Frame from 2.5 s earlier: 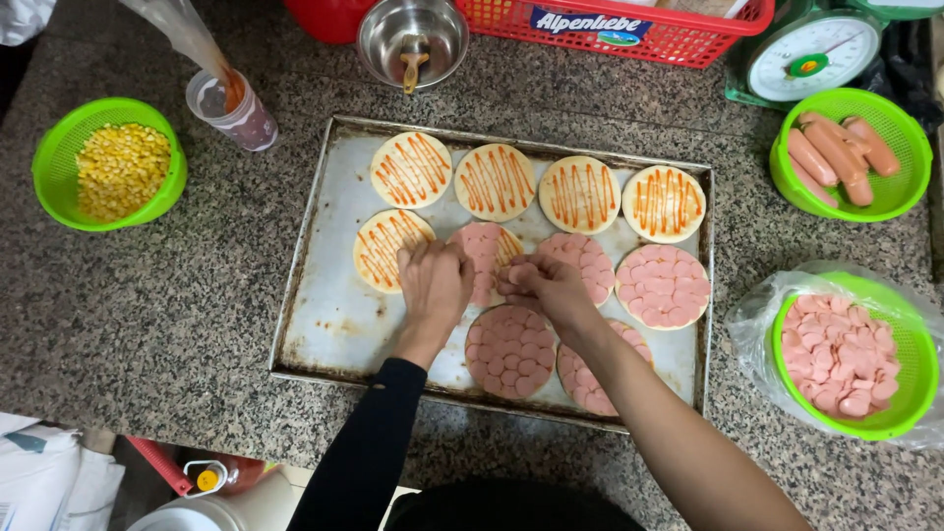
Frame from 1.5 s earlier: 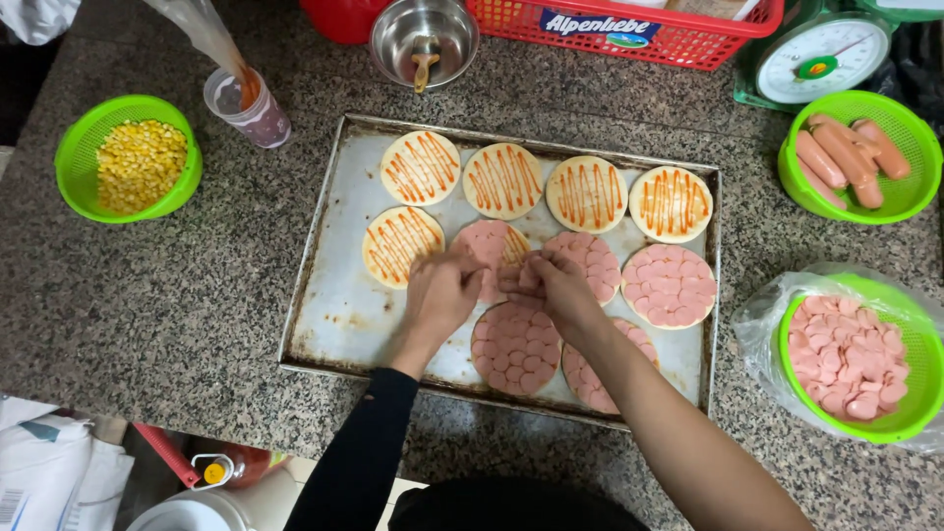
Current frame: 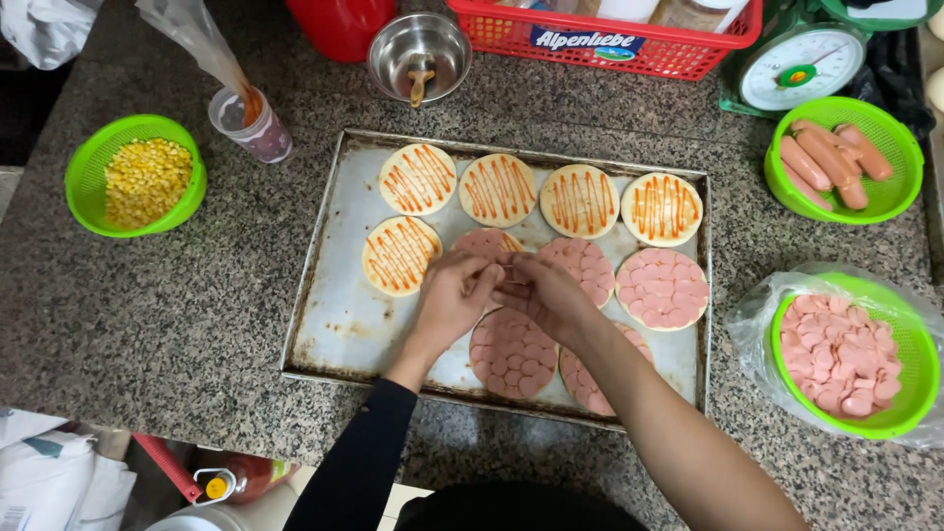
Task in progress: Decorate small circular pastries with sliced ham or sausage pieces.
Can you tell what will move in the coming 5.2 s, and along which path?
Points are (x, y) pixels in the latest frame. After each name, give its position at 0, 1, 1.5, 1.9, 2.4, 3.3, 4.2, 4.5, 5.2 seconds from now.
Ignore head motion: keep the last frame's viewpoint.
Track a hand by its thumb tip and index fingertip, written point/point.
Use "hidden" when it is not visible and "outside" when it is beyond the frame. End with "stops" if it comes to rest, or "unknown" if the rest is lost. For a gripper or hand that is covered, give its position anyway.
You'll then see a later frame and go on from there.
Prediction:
small handful of pink sausage slices: (510, 274) (507, 268) (512, 267) (508, 265) (503, 266) (511, 266) (547, 263) (563, 255) (563, 253)
left hand: (495, 268)/(495, 269) (458, 260)/(454, 261) (462, 250)/(457, 252) (470, 247)/(469, 248) (447, 254)/(437, 265) (499, 255)/(500, 244) (494, 233)/(492, 227) (517, 227)/(516, 234) (516, 216)/(507, 220)
right hand: (518, 261)/(500, 259) (516, 261)/(516, 257) (522, 262)/(521, 257) (520, 261)/(515, 256) (520, 258)/(510, 252) (522, 253)/(509, 256) (556, 248)/(546, 250) (566, 242)/(560, 242) (569, 241)/(559, 241)

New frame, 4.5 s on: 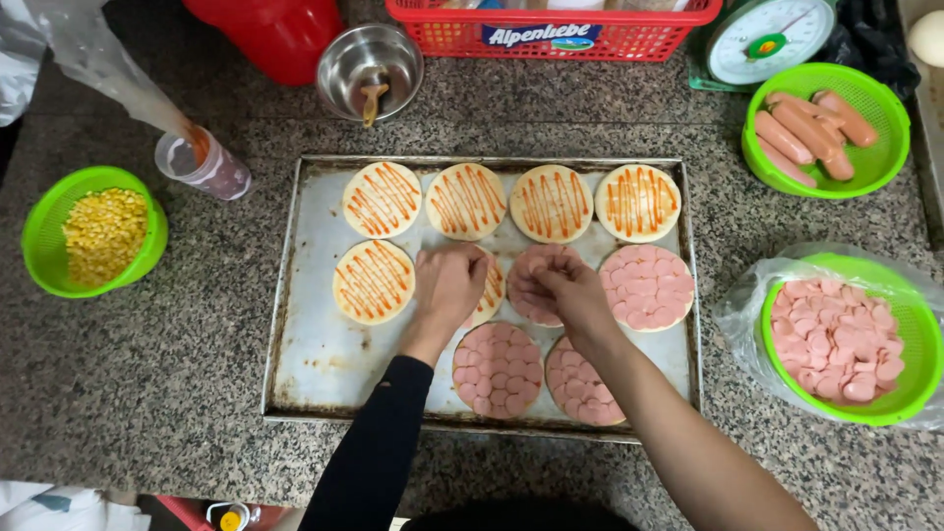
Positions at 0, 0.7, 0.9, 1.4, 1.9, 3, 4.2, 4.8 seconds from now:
large handful of pink sausage slices: hidden hidden hidden hidden hidden (842, 343) (912, 342) (861, 353)
left hand: (484, 257)/(485, 263) (482, 246)/(474, 250) (521, 266)/(508, 265) (493, 256)/(493, 263) (499, 262)/(497, 269) (692, 328)/(684, 321) (810, 388)/(795, 376) (818, 389)/(808, 373)
right hand: (538, 264)/(533, 264) (540, 264)/(531, 264) (529, 271)/(522, 271) (542, 268)/(529, 272) (549, 267)/(534, 271) (849, 329)/(841, 320) (927, 334)/(904, 327) (886, 330)/(842, 334)

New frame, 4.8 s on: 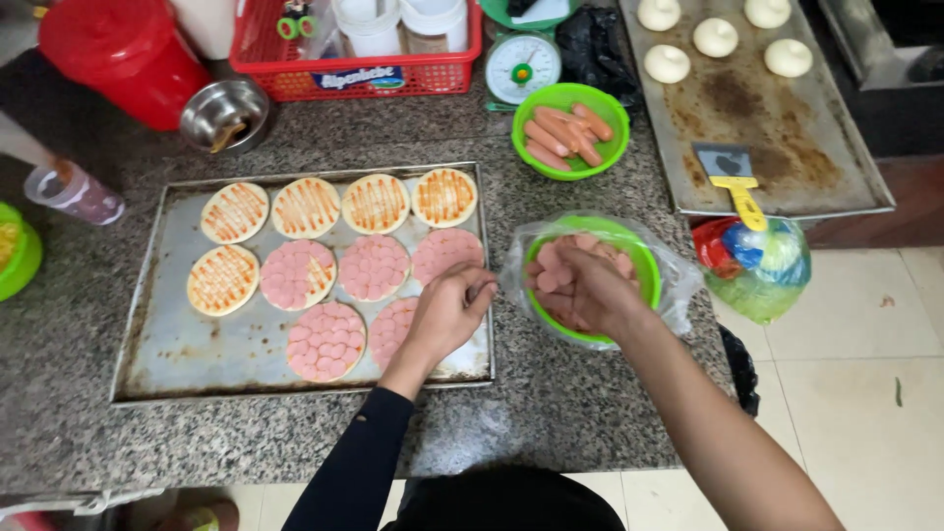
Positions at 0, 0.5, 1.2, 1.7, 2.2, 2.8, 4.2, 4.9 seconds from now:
large handful of pink sausage slices: (555, 268) (402, 291) (341, 287) (347, 272) (348, 270) (338, 280) (333, 278) (320, 286)
left hand: (493, 288)/(492, 280) (377, 292)/(371, 284) (295, 275)/(296, 272) (278, 267)/(280, 272) (294, 263)/(290, 264) (301, 263)/(303, 253) (281, 277)/(277, 277) (283, 271)/(278, 270)
right hand: (563, 247)/(542, 257) (398, 268)/(392, 268) (346, 268)/(342, 272) (346, 253)/(341, 256) (349, 252)/(342, 257) (337, 257)/(329, 264) (329, 264)/(327, 268) (319, 265)/(314, 273)

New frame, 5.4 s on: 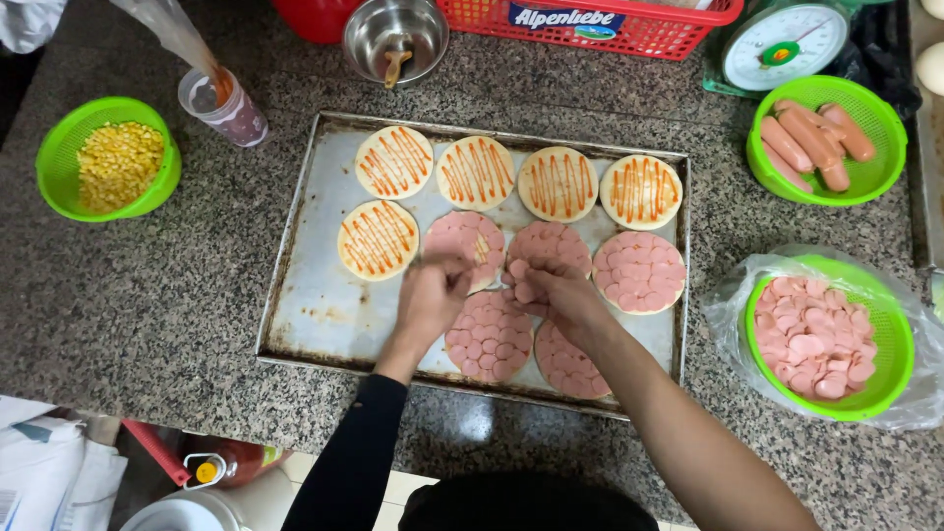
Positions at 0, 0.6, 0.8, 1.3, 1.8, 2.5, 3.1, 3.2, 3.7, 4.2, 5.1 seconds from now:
large handful of pink sausage slices: (521, 280) (516, 285) (517, 287) (514, 284) (513, 281) (528, 267) (522, 268) (521, 266) (507, 270) (503, 264) (524, 269)
left hand: (470, 275)/(470, 271) (472, 270)/(467, 276) (501, 273)/(499, 263) (499, 274)/(498, 260) (500, 270)/(497, 261) (478, 232)/(474, 236) (478, 224)/(473, 217) (500, 242)/(497, 242) (468, 243)/(460, 250) (484, 249)/(484, 248) (477, 246)/(469, 247)
right hand: (530, 269)/(514, 261) (528, 268)/(511, 271) (523, 268)/(509, 271) (522, 265)/(508, 270) (518, 261)/(505, 265) (530, 252)/(520, 250) (528, 255)/(517, 252) (528, 257)/(516, 249) (516, 266)/(506, 257) (508, 262)/(503, 257) (524, 260)/(514, 256)

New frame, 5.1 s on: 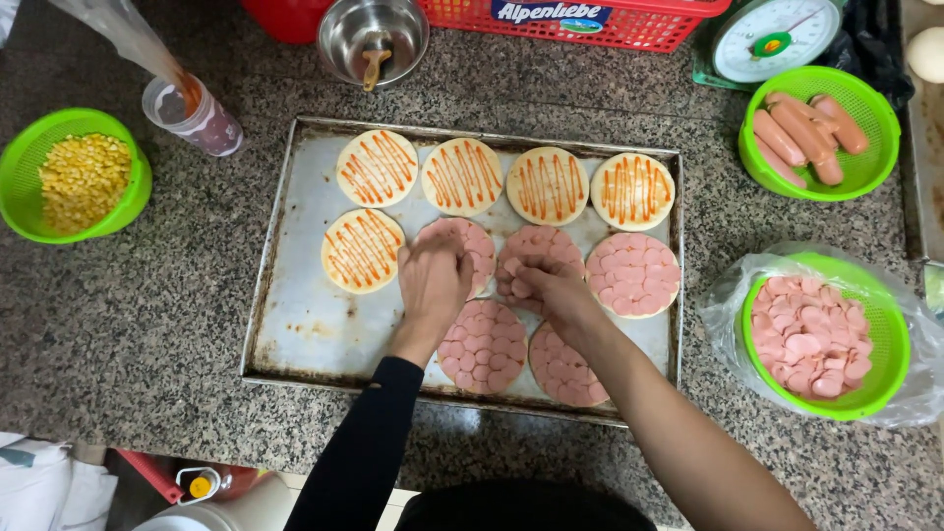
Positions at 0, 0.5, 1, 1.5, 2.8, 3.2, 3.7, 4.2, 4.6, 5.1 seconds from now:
large handful of pink sausage slices: (518, 277) (513, 279) (513, 283) (516, 284) (550, 327) (557, 366) (473, 307) (420, 251) (416, 247) (410, 245)
left hand: (469, 255)/(461, 256) (489, 262)/(486, 251) (472, 264)/(464, 263) (468, 267)/(463, 273) (544, 317)/(530, 322) (533, 354)/(531, 351) (424, 314)/(416, 315) (336, 232)/(325, 236) (361, 218)/(359, 218) (362, 209)/(350, 218)
right hand: (518, 268)/(507, 264) (520, 266)/(505, 265) (517, 269)/(504, 267) (518, 269)/(506, 267) (556, 311)/(541, 302) (557, 352)/(543, 337) (471, 311)/(462, 288) (418, 240)/(416, 235) (421, 229)/(418, 232) (414, 235)/(411, 234)

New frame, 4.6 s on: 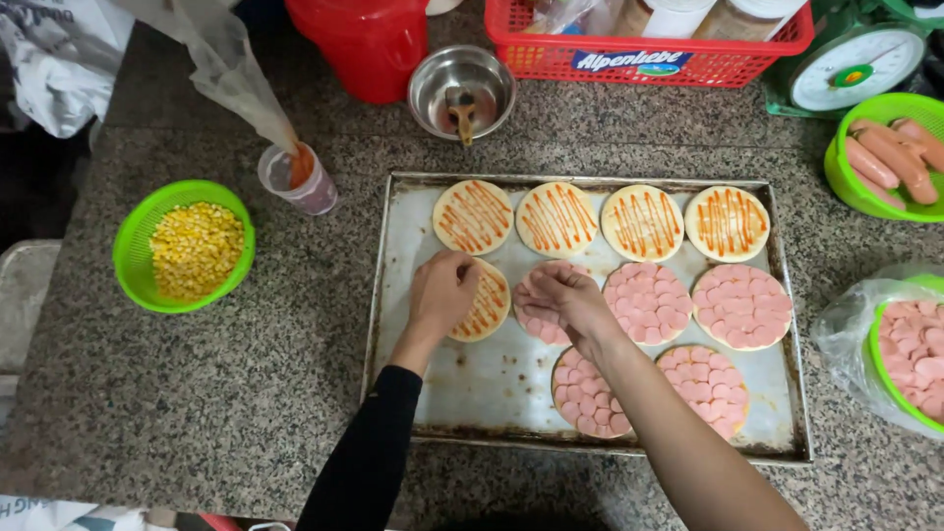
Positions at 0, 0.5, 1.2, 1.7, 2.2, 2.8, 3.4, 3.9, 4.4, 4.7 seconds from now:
large handful of pink sausage slices: (531, 292) (521, 289) (507, 293) (512, 290) (512, 291) (508, 295) (509, 298) (512, 297) stops
left hand: (478, 267)/(472, 267) (476, 258)/(463, 267) (469, 268)/(458, 271) (474, 268)/(463, 277) (473, 268)/(457, 281) (495, 288)/(494, 283) (498, 294)/(500, 284) (497, 296)/(493, 292) (458, 279)/(450, 281) (460, 284)/(450, 292)
right hand: (537, 274)/(530, 277) (527, 280)/(519, 278) (511, 286)/(503, 278) (517, 281)/(510, 276) (523, 274)/(510, 285) (520, 283)/(502, 281) (516, 284)/(507, 285) (514, 282)/(507, 286) (525, 273)/(517, 278) (529, 270)/(520, 276)

